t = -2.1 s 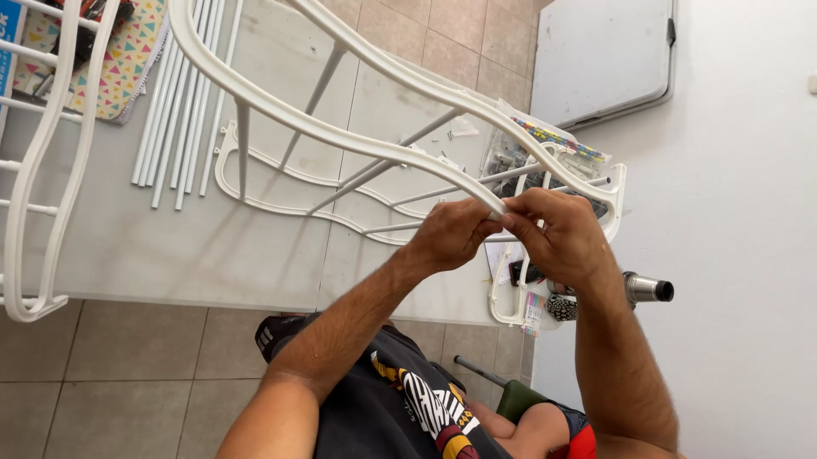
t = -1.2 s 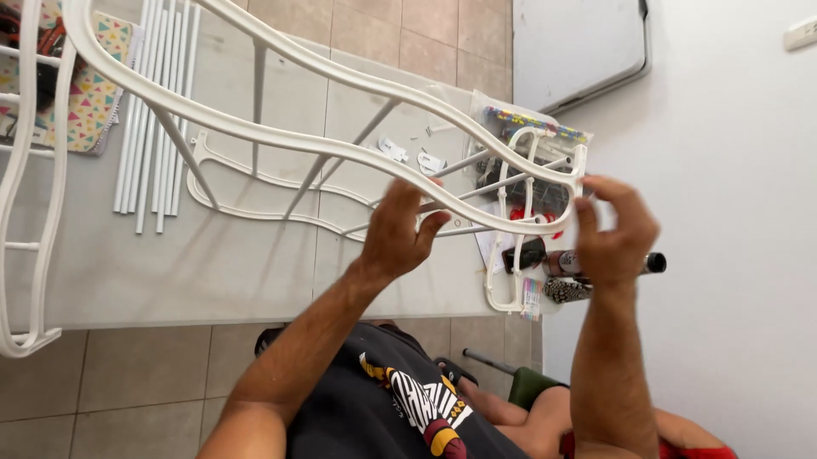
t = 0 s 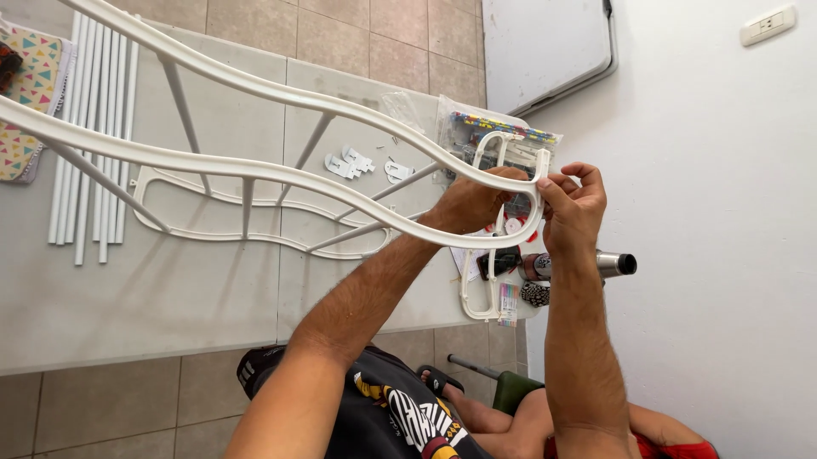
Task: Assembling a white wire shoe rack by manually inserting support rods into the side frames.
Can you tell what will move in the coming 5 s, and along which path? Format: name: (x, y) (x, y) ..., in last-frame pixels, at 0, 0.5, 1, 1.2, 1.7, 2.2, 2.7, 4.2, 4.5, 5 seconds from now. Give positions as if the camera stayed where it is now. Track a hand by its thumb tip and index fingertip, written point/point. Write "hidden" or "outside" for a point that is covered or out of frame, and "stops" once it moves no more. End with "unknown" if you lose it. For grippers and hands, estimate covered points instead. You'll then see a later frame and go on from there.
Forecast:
white shoe rack section with wavy side frames and rods: (287, 179) (289, 180) (290, 245) (305, 294) (350, 335) (360, 348) (353, 326) (424, 296) (480, 294) (580, 280)
left hand: (515, 190)/(529, 180) (482, 261)/(494, 231) (487, 247)/(484, 235) (487, 249)/(480, 245) (493, 262)/(489, 249) (503, 257)/(496, 259) (492, 243)/(491, 240) (481, 247)/(469, 243) (480, 257)/(476, 252) (470, 289)/(447, 265)
right hand: (544, 179)/(567, 170) (488, 264)/(496, 234) (491, 246)/(485, 232) (491, 246)/(487, 233) (497, 247)/(499, 232) (500, 244)/(506, 227) (504, 242)/(508, 226) (568, 199)/(579, 177) (503, 200)/(485, 197) (499, 237)/(485, 239)

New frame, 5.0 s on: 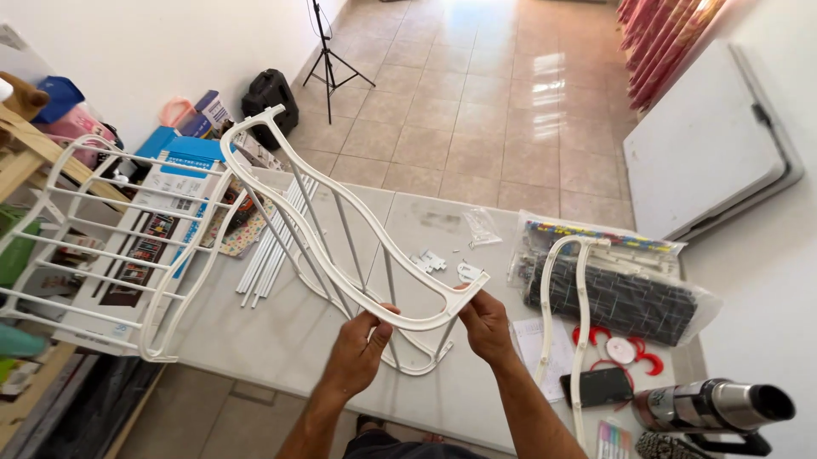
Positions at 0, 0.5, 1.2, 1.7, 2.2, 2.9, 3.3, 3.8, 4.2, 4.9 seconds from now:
white shoe rack section with wavy side frames and rods: (351, 255) (416, 253) (442, 258) (440, 257) (443, 255) (410, 254) (406, 246) (277, 215) (277, 215) (301, 229)
left hand: (390, 322)/(398, 312) (437, 299)/(464, 282) (433, 272)/(451, 265) (435, 272)/(453, 265) (434, 276)/(453, 274) (525, 288)/(508, 237) (491, 383)/(484, 367) (238, 239)/(240, 234) (229, 157)/(250, 156) (434, 293)/(432, 305)
right hand: (458, 298)/(449, 301) (452, 298)/(454, 306) (468, 279)/(465, 282) (455, 281)/(455, 282) (449, 284)/(451, 283) (436, 292)/(443, 296) (471, 296)/(474, 278) (342, 290)/(350, 264) (388, 290)/(398, 278) unknown

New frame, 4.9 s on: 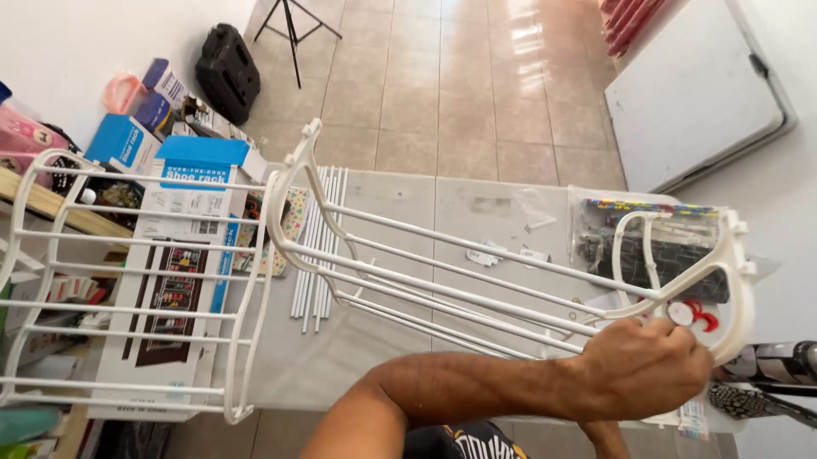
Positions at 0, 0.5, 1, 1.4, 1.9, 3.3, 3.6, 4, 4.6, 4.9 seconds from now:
white shoe rack section with wavy side frames and rods: (479, 287) (471, 315) (462, 356) (513, 373) (543, 391) (502, 343) (501, 340) (525, 346) (529, 332) (528, 331)
left hand: (683, 357)/(674, 367) (484, 360)/(509, 348) (293, 277)/(334, 288) (269, 322)/(319, 330) (303, 328)/(357, 344) (323, 350)/(344, 345) (293, 332)/(333, 318) (306, 359)/(353, 343) (287, 294)/(391, 302) (294, 292)/(395, 310)

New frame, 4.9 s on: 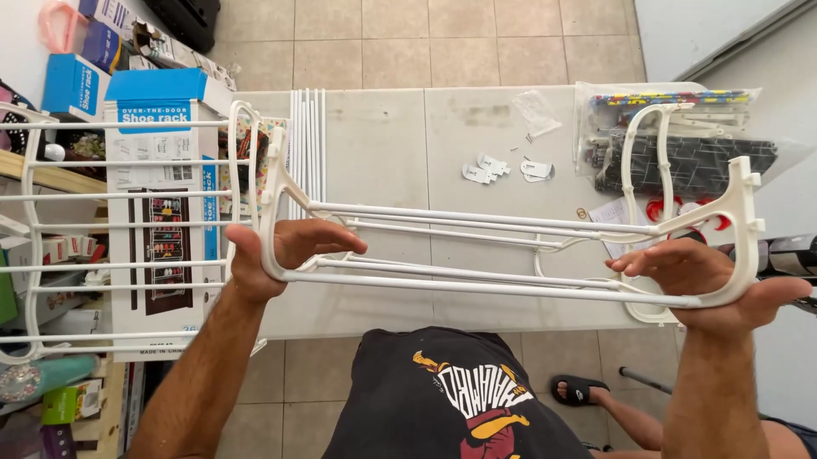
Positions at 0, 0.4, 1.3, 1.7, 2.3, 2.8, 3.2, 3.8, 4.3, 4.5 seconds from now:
white shoe rack section with wavy side frames and rods: (483, 251) (493, 225) (486, 250) (485, 254) (474, 261) (476, 272) (460, 272) (489, 275) (490, 292) (471, 283)
left hand: (222, 234)/(353, 240) (252, 201)/(318, 206) (300, 234)/(356, 233) (313, 233)/(363, 252) (273, 234)/(352, 249) (287, 256)/(356, 267) (294, 269)/(328, 262) (302, 247)/(352, 243) (316, 242)/(355, 257) (283, 247)/(343, 228)
right hand: (805, 290)/(649, 255) (779, 282)/(672, 252) (703, 255)/(625, 249) (700, 247)/(617, 268) (734, 259)/(624, 257) (710, 269)/(623, 279) (667, 272)/(616, 280) (683, 266)/(610, 249) (672, 245)/(613, 269) (713, 248)/(648, 243)

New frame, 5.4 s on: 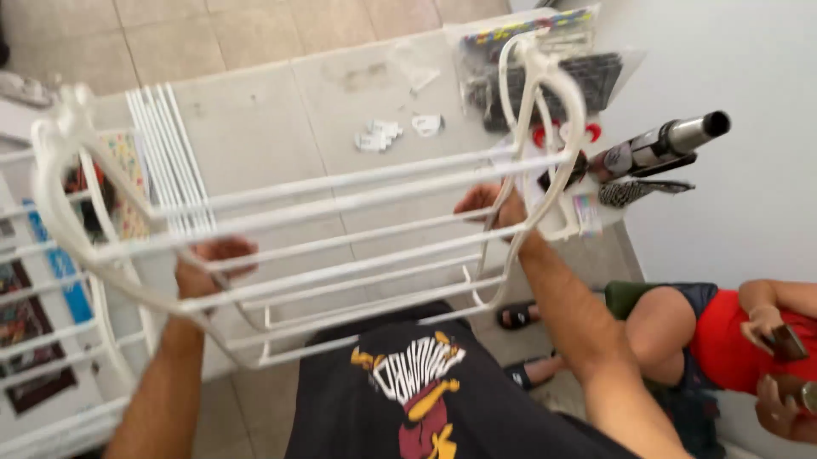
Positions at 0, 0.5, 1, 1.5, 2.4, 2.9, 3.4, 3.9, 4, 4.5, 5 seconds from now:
white shoe rack section with wavy side frames and rods: (351, 242) (352, 235) (379, 230) (364, 243) (329, 205) (330, 223) (361, 227) (370, 230) (369, 224) (332, 204) (326, 192)
left hand: (188, 238)/(240, 245) (227, 276)/(273, 287) (98, 297)/(234, 280) (72, 330)/(230, 307) (126, 331)/(176, 278) (48, 367)/(152, 377) (122, 402)/(150, 397) (141, 373)/(206, 337) (139, 359)/(200, 332) (186, 346)/(234, 350) (131, 380)/(237, 368)
right hand: (508, 179)/(467, 206) (494, 215)/(476, 248) (549, 213)/(519, 238) (559, 184)/(547, 181) (541, 203)/(493, 182) (606, 219)/(538, 258) (637, 238)/(545, 283) (608, 243)/(525, 254) (600, 242)/(521, 254) (512, 258)/(510, 284) (553, 267)/(542, 286)

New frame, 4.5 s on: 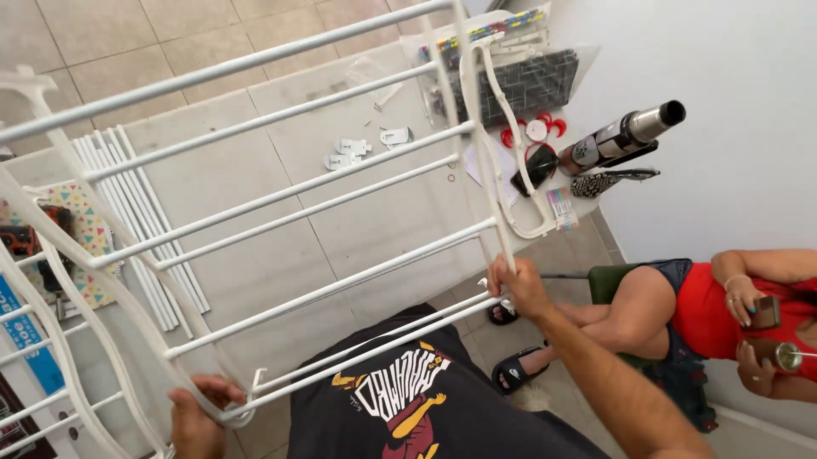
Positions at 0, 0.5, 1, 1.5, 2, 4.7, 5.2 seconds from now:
white shoe rack section with wavy side frames and rods: (306, 223) (297, 217) (338, 228) (298, 237) (349, 212) (359, 298) (326, 294)
left hand: (168, 389)/(222, 384) (107, 443)/(224, 409) outside/(228, 445) outside/(227, 412) (137, 429)/(238, 388) outside/(56, 322) (52, 328)/(66, 312)
right hand: (497, 260)/(497, 285) (538, 270)/(528, 287) (556, 315)/(527, 294) unknown

